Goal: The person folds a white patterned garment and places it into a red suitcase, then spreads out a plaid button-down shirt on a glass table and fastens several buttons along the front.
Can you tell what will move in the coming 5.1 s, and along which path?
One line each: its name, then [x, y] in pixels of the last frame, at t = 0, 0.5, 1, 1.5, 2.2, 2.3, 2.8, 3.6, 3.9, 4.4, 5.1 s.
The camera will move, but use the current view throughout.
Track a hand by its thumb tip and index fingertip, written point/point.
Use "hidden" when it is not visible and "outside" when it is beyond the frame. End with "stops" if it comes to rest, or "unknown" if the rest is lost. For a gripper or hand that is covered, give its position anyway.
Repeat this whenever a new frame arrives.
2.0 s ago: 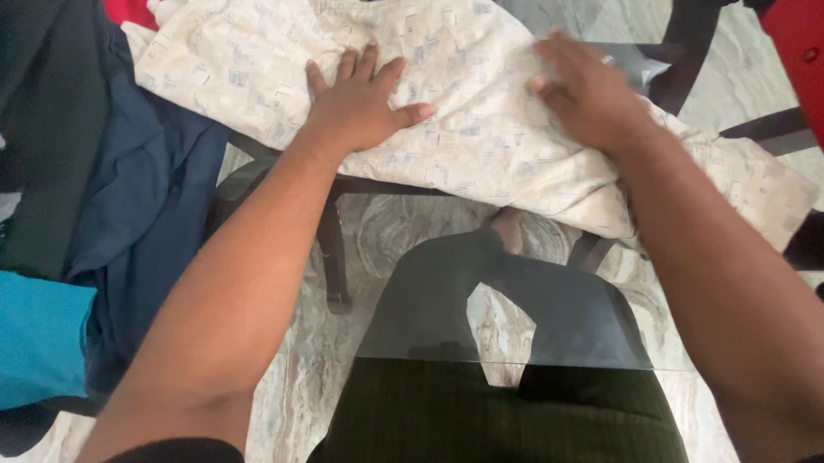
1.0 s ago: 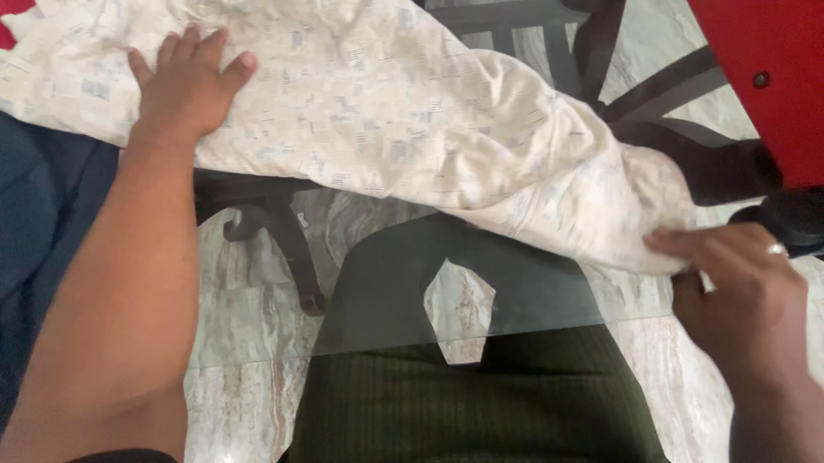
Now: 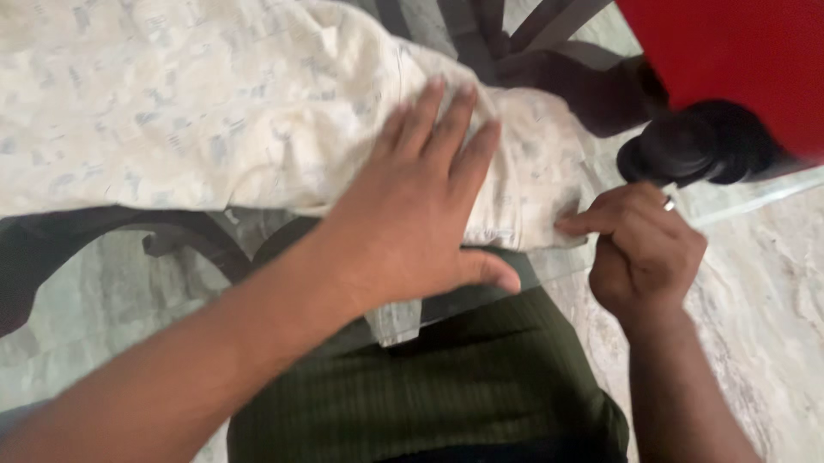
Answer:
white patterned shirt: [245, 116] [226, 99] [148, 62] [169, 121] [116, 130] [120, 115] [92, 118] [58, 132] [104, 145] [134, 148] [165, 138]
left hand: [513, 283]/[490, 117] [524, 274]/[514, 146] [470, 191]/[491, 145] [458, 297]/[482, 277] [321, 253]/[339, 216] [316, 252]/[334, 214] [396, 345]/[381, 279] [297, 274]/[311, 238] [267, 321]/[294, 286] [182, 275]/[226, 241] [211, 259]/[160, 221]
right hand: [612, 226]/[571, 222] [614, 199]/[587, 194] [584, 198]/[558, 167] [519, 268]/[505, 202] [425, 216]/[413, 189] [417, 201]/[401, 173] [372, 177]/[368, 154] [399, 278]/[358, 151] [409, 263]/[344, 232] [368, 229]/[359, 213] [380, 211]/[361, 180]

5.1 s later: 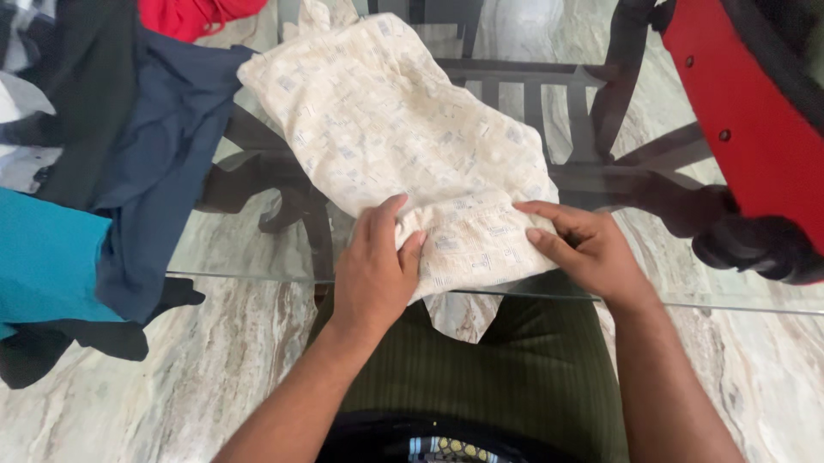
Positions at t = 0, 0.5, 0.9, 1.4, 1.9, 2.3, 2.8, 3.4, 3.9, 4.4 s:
white patterned shirt: [415, 154] [414, 151] [418, 151] [416, 153] [412, 172] [422, 175] [422, 168] [415, 166] [413, 177] [417, 180]
left hand: [418, 235]/[400, 201] [456, 284]/[496, 251] [448, 281]/[478, 227] [430, 280]/[451, 244] [410, 274]/[414, 222] [423, 277]/[395, 199] [403, 251]/[403, 188] [408, 267]/[413, 272] [398, 297]/[389, 300] [410, 283]/[437, 237]
right hand: [530, 237]/[518, 212] [537, 231]/[522, 213] [528, 292]/[520, 217] [527, 265]/[510, 205] [533, 262]/[528, 248] [540, 234]/[540, 208] [525, 260]/[545, 189] [509, 267]/[504, 207] [519, 267]/[512, 224] [545, 267]/[534, 252]

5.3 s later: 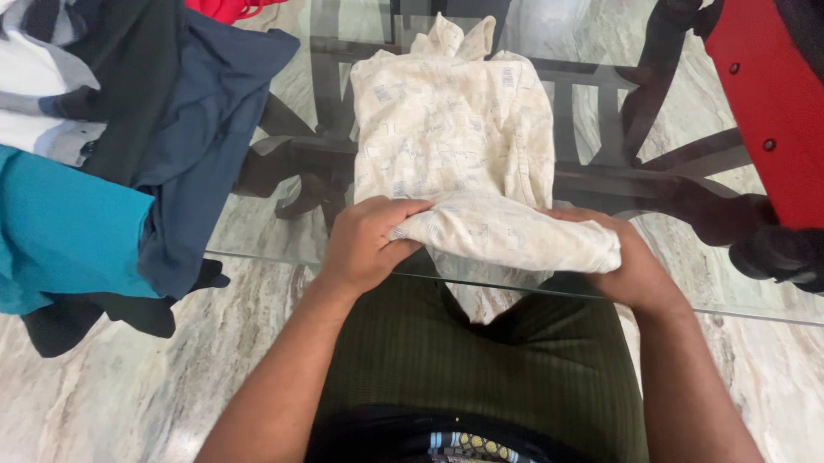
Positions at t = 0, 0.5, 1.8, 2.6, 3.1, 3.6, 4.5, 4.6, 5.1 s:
white patterned shirt: [461, 161] [470, 163] [467, 176] [478, 175] [466, 166] [465, 159] [457, 149] stops
left hand: [419, 243]/[426, 201] [427, 75]/[414, 45] [416, 59]/[429, 27] [513, 138]/[515, 76] [445, 269]/[436, 203] [439, 189]/[419, 177] [452, 218]/[452, 187] [453, 247]/[460, 182] [426, 215]/[446, 162]
right hand: [565, 260]/[546, 217] [579, 254]/[564, 222] [590, 266]/[577, 237] [592, 262]/[583, 243] [578, 241]/[574, 224] [560, 191]/[589, 171] [494, 243]/[523, 166] [494, 243]/[525, 167] [512, 234]/[546, 153]

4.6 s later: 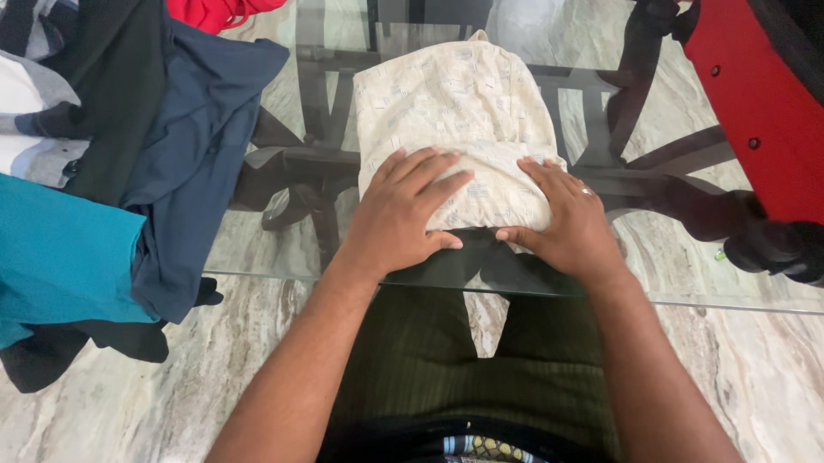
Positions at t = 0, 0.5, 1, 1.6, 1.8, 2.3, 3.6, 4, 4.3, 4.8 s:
white patterned shirt: [458, 144] [460, 140] [457, 166] [480, 176] [492, 184] [504, 173] [482, 161] [492, 160] [496, 151] [508, 141]
left hand: [458, 244]/[465, 178] [429, 213]/[448, 158] [418, 233]/[435, 182] [418, 227]/[408, 157] [438, 214]/[407, 138] [441, 147]/[429, 101] [478, 225]/[499, 127] [449, 185]/[491, 127] [454, 179]/[485, 119] [466, 171]/[491, 117]
right hand: [497, 239]/[525, 162] [515, 229]/[547, 147] [518, 256]/[546, 164] [566, 197]/[560, 180] [580, 188]/[576, 172] [556, 202]/[591, 148] [532, 209]/[569, 146] [579, 187]/[606, 156] [623, 184]/[626, 165] [616, 171]/[543, 163]

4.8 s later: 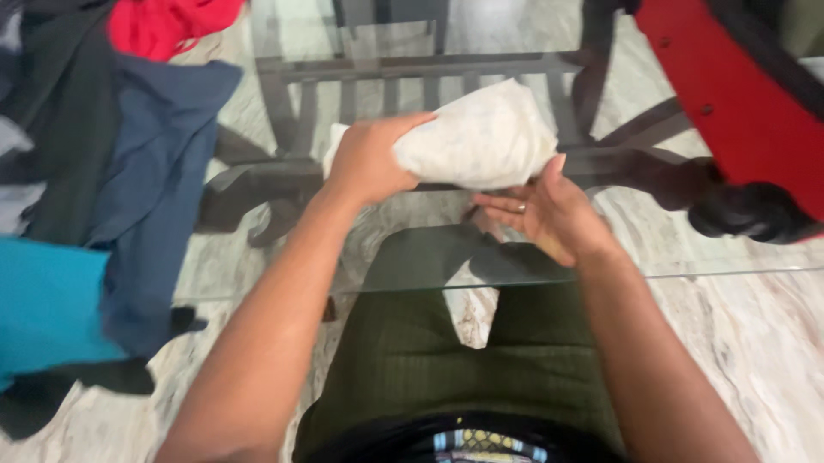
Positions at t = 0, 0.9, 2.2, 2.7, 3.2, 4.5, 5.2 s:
white patterned shirt: [451, 139] [510, 172] hidden outside hidden hidden hidden
blue, grey and white plaid shirt: [13, 135] [13, 135] [13, 135] [13, 135] [13, 135] [13, 135] outside
left hand: [414, 173]/[431, 117] [478, 232]/[506, 159] outside outside outside [315, 161]/[296, 123] [39, 98]/outside
right hand: [552, 158]/[489, 156] [581, 184]/[572, 135] unknown

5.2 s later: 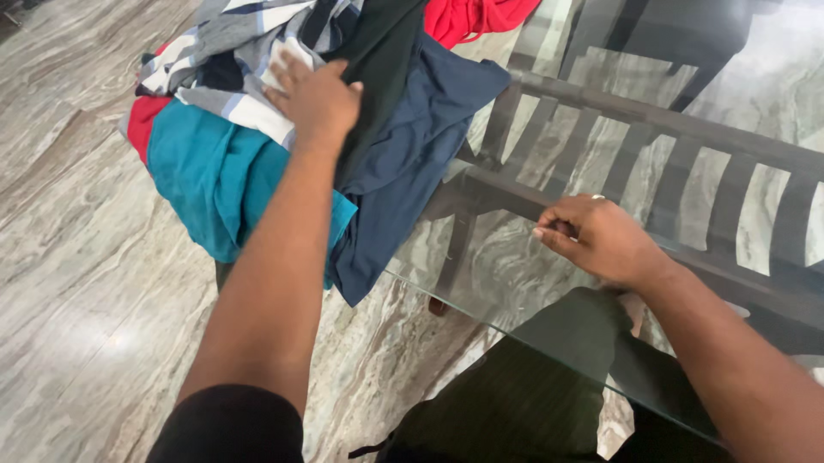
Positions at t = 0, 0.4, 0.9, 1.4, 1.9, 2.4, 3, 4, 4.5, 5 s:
blue, grey and white plaid shirt: [245, 62] [287, 56] [436, 100] [503, 101] [565, 126] [638, 167] [648, 193] [707, 201] [741, 211] [730, 198]
left hand: [359, 87]/[342, 60] [408, 50]/[422, 39] [703, 347]/[714, 351] [634, 162]/[619, 136] [593, 135]/[555, 99] [662, 226]/[675, 220] [584, 151]/[557, 122] [594, 103]/[589, 74] [625, 97]/[628, 37] [571, 161]/[568, 135]
right hand: [542, 237]/[547, 230] [538, 219]/[535, 218] [675, 132]/[616, 140] [777, 112]/[760, 112] outside [725, 174]/[760, 139] [782, 171]/[760, 177] outside [681, 211]/[696, 174] [797, 173]/outside

